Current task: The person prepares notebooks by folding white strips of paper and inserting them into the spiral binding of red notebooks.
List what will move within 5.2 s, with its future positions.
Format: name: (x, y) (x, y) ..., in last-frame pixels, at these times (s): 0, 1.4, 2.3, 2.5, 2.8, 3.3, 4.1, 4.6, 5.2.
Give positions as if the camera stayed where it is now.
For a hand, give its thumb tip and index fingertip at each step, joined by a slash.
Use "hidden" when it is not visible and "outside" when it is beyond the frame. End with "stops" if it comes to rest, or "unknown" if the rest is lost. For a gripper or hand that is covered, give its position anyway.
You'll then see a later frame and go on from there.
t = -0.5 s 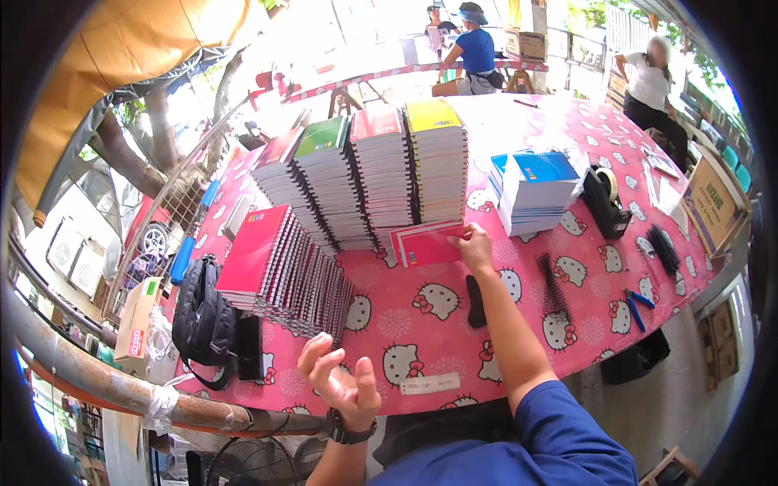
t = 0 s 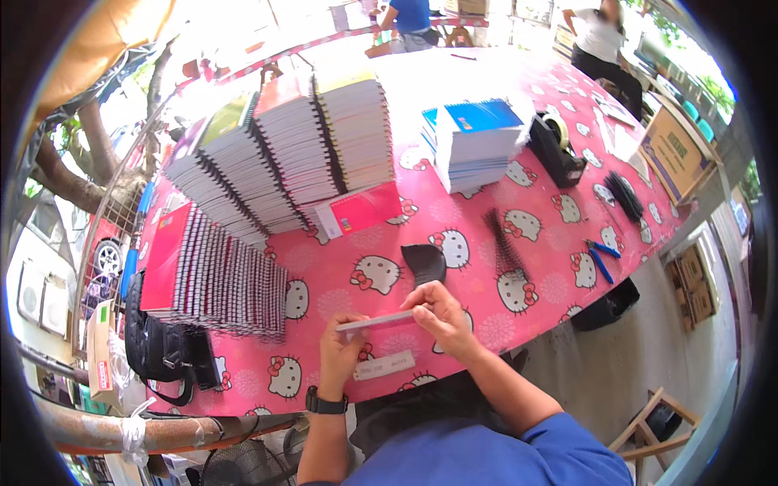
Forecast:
red notebook: (377, 321) (389, 326) (388, 336) (383, 335) (384, 333) (387, 340) (395, 340) (401, 337) (360, 353)
black curved plastic tool: (424, 262) (424, 262) (424, 262) (424, 262) (421, 272) (434, 318) (403, 304) (400, 284) (395, 288)
black spiral binding coil: hidden (450, 305) (442, 330) (458, 335) (451, 338) (436, 342) (408, 339) (403, 336) (361, 350)
left hand: (367, 327)/(359, 317) (397, 329)/(404, 315) (424, 337)/(419, 320) (431, 342)/(421, 326) (429, 344)/(421, 326) (402, 349)/(392, 335) (392, 344)/(369, 333) (392, 343)/(371, 332) (367, 351)/(352, 343)
right hand: (404, 307)/(410, 301) (444, 312)/(434, 302) (434, 322)/(418, 298) (436, 285)/(415, 254) (438, 293)/(413, 261) (455, 326)/(431, 320) (409, 326)/(404, 307) (394, 315)/(390, 282) (356, 357)/(356, 337)

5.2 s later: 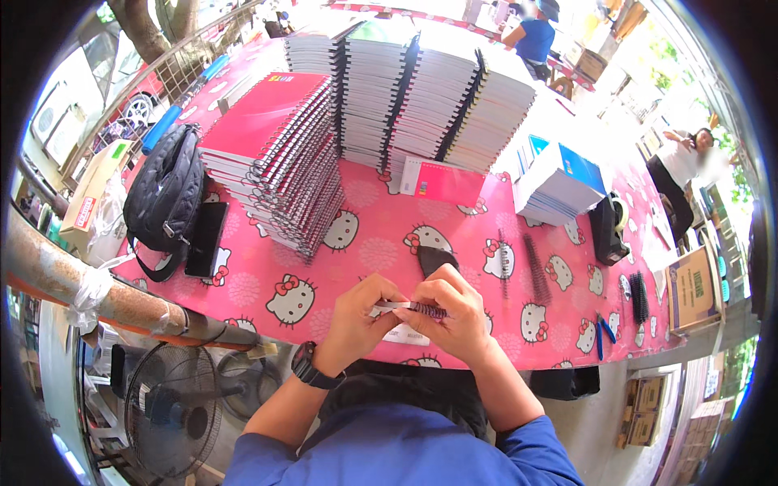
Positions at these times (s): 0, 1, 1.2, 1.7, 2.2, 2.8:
red notebook: (406, 311) (263, 106) (253, 115) (263, 108) stops
red notebook: (445, 183) (445, 183) (445, 183) (445, 183) (440, 181) (425, 285)
black spiral binding coil: (418, 309) (290, 123) (276, 124) (289, 117) stops
left hand: (404, 312)/(396, 298) (217, 108)/(196, 92) (216, 117)/(216, 112) (147, 207)/(132, 190) (413, 183)/(389, 157) (394, 287)/(391, 273)
right hand: (402, 313)/(414, 294) (333, 62)/(339, 55) (302, 73)/(304, 76) (419, 155)/(425, 144) (449, 190)/(467, 184) (442, 300)/(450, 290)

